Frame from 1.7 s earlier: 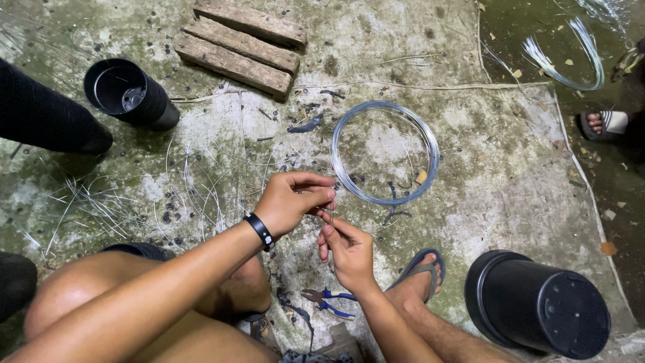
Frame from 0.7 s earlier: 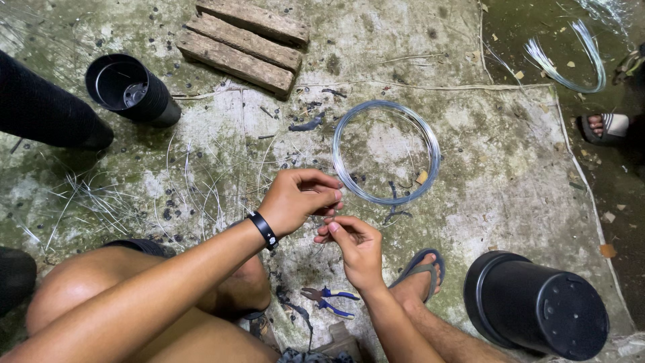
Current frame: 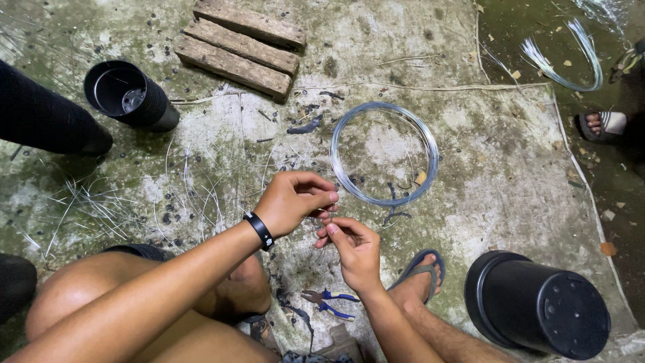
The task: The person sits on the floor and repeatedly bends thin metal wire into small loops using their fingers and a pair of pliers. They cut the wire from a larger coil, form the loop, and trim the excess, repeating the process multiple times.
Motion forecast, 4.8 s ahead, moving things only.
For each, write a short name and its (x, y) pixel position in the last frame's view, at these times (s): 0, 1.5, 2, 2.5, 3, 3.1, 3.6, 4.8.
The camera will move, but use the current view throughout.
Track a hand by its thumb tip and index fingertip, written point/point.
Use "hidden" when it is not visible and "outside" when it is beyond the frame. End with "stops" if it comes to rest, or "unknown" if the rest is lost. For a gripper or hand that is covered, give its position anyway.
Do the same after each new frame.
length of thin silver wire: (331, 214) (338, 198) (348, 203) (342, 199) (345, 200) (344, 201) (348, 202) (337, 199)
left hand: (332, 196)/(334, 192) (338, 188)/(342, 180) (340, 212)/(344, 208) (338, 211)/(337, 204) (340, 211)/(342, 205) (340, 213)/(341, 207) (337, 223)/(336, 219) (333, 209)/(334, 207)
right hand: (332, 229)/(325, 222) (338, 210)/(333, 210) (352, 187)/(347, 186) (349, 186)/(345, 184) (354, 180)/(348, 176) (355, 179)/(349, 176) (366, 172)/(361, 169) (349, 188)/(343, 186)

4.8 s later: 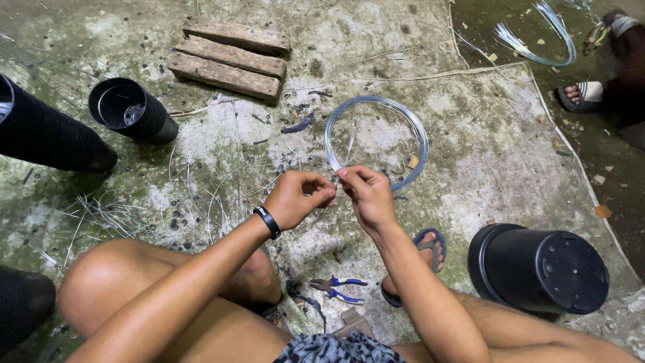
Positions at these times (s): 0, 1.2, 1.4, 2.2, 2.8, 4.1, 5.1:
length of thin silver wire: (336, 185) (338, 184) (331, 185) (342, 183) (348, 174) (332, 183) (332, 187)
left hand: (332, 192)/(333, 192) (332, 198)/(330, 200) (329, 193)/(327, 193) (326, 200)/(327, 196) (322, 195)/(323, 192) (324, 192)/(325, 189) (325, 200)/(323, 200)
right hand: (346, 174)/(340, 173) (348, 165)/(344, 164) (335, 180)/(331, 182) (366, 155)/(362, 154) (378, 149)/(373, 148) (338, 178)/(334, 180) (339, 176)/(336, 177)

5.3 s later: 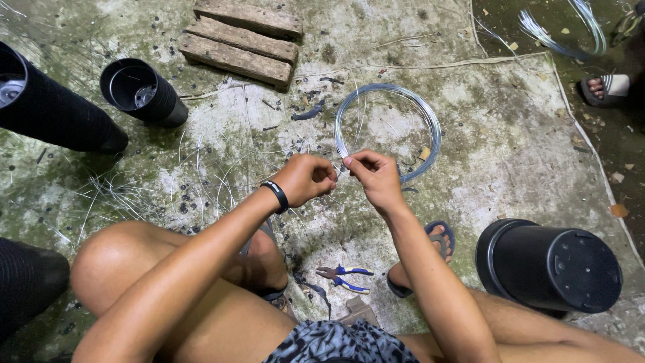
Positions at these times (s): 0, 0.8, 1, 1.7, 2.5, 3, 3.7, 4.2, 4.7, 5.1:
length of thin silver wire: (342, 171) (331, 172) (327, 176) (327, 176) (330, 176) (330, 176) (314, 207) (335, 193) (325, 187) (323, 190)
left hand: (333, 185)/(331, 183) (326, 171)/(326, 170) (325, 169)/(326, 166) (324, 167)/(323, 165) (329, 170)/(329, 167) (330, 169)/(330, 165) (303, 209)/(296, 207) (308, 200)/(302, 199) stops
right hand: (347, 161)/(345, 162) (343, 169)/(340, 167) (335, 180)/(334, 178) (325, 185)/(324, 187) (326, 187)/(324, 185) (327, 187)/(325, 187) (306, 211)/(301, 205) (361, 198)/(361, 201) (349, 284)/(342, 268) (343, 286)/(344, 270)

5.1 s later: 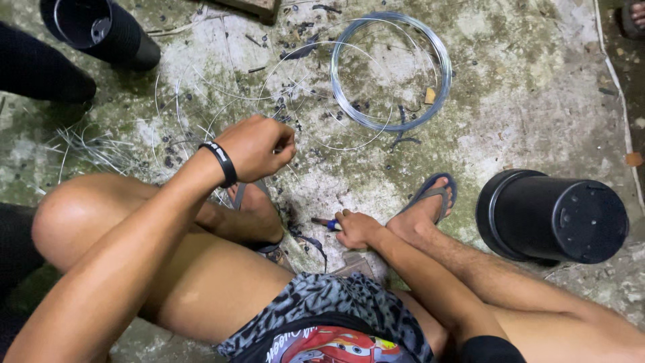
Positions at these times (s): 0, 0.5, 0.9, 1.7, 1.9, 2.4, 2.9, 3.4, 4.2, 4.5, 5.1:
blue-handled pliers: (334, 225) (312, 201) (314, 176) (320, 159) (320, 158) (322, 155) (326, 157) (368, 138) (320, 159) (312, 169) (309, 177)
length of thin silver wire: (309, 140) (307, 140) (306, 139) (309, 137) (309, 137) (309, 137) (312, 138) (262, 117) (288, 119) (308, 139) (313, 157)
left hand: (289, 151)/(283, 152) (292, 144)/(287, 146) (297, 136)/(291, 139) (305, 137)/(298, 140) (305, 137)/(299, 139) (305, 136)/(298, 139) (310, 137)/(303, 138) (249, 128)/(249, 123) (299, 129)/(292, 121) (321, 147)/(306, 146) (311, 158)/(311, 161)
right hand: (336, 235)/(338, 220) (309, 214)/(300, 209) (309, 190)/(309, 190) (310, 172)/(311, 174) (310, 171)/(312, 174) (310, 170)/(316, 158) (310, 168)/(310, 179) (353, 143)/(347, 148) (307, 169)/(307, 178) (300, 179)/(303, 188) (298, 186)/(299, 189)

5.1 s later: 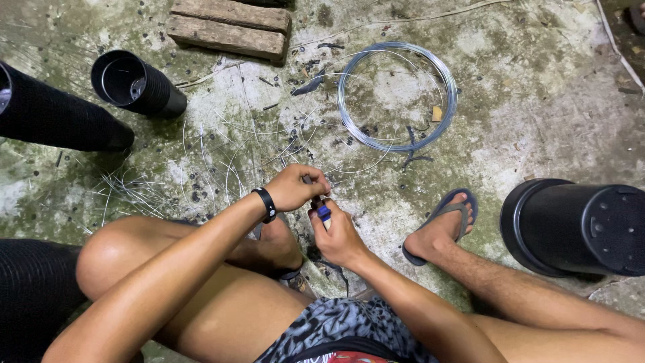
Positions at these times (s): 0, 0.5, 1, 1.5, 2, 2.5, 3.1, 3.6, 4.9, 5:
blue-handled pliers: (321, 207) (321, 212) (333, 262) stops
length of thin silver wire: (326, 188) (326, 193) (316, 197) (313, 213) (317, 183) (327, 170) (319, 158) (305, 156) (320, 174) (319, 175)
left hand: (325, 189)/(325, 192) (323, 192)/(324, 193) (312, 207)/(312, 207) (311, 215)/(308, 212) (335, 157)/(328, 173) (321, 156)/(312, 145) (303, 151)/(314, 147) (279, 142)/(291, 143) (304, 163)/(307, 156) (303, 161)/(306, 155)
right hand: (313, 216)/(314, 219) (314, 220)/(317, 217) (345, 265)/(341, 247) (312, 233)/(308, 233) (304, 211)/(297, 214) (324, 176)/(313, 178) (338, 163)/(319, 151) (351, 181)/(348, 166) (333, 183)/(326, 178) (332, 189)/(330, 179)

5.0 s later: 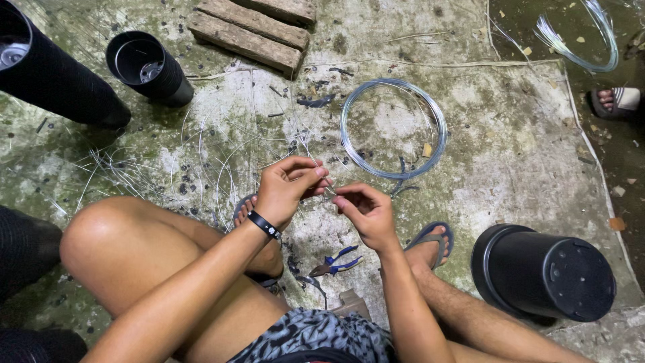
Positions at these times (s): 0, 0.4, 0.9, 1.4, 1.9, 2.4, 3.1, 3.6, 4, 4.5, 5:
length of thin silver wire: (329, 187) (331, 187) (330, 192) (330, 192) (328, 197) (328, 191) (326, 188) (334, 201) (329, 202) (323, 192) (319, 184)
left hand: (317, 171)/(319, 166) (319, 173)/(321, 167) (320, 177)/(323, 169) (322, 177)/(323, 171) (320, 178)/(323, 172) (322, 180)/(323, 175) (320, 176)/(321, 172) (333, 192)/(334, 188) (330, 181)/(333, 185) (313, 159)/(318, 163) (306, 144)/(314, 147)
right hand: (338, 201)/(337, 192) (339, 200)/(337, 194) (341, 201)/(336, 197) (341, 200)/(334, 198) (337, 205)/(334, 204) (334, 199)/(332, 200) (335, 204)/(330, 196) (340, 212)/(337, 212) (339, 212)/(337, 213) (336, 216)/(334, 218) (334, 222)/(331, 224)

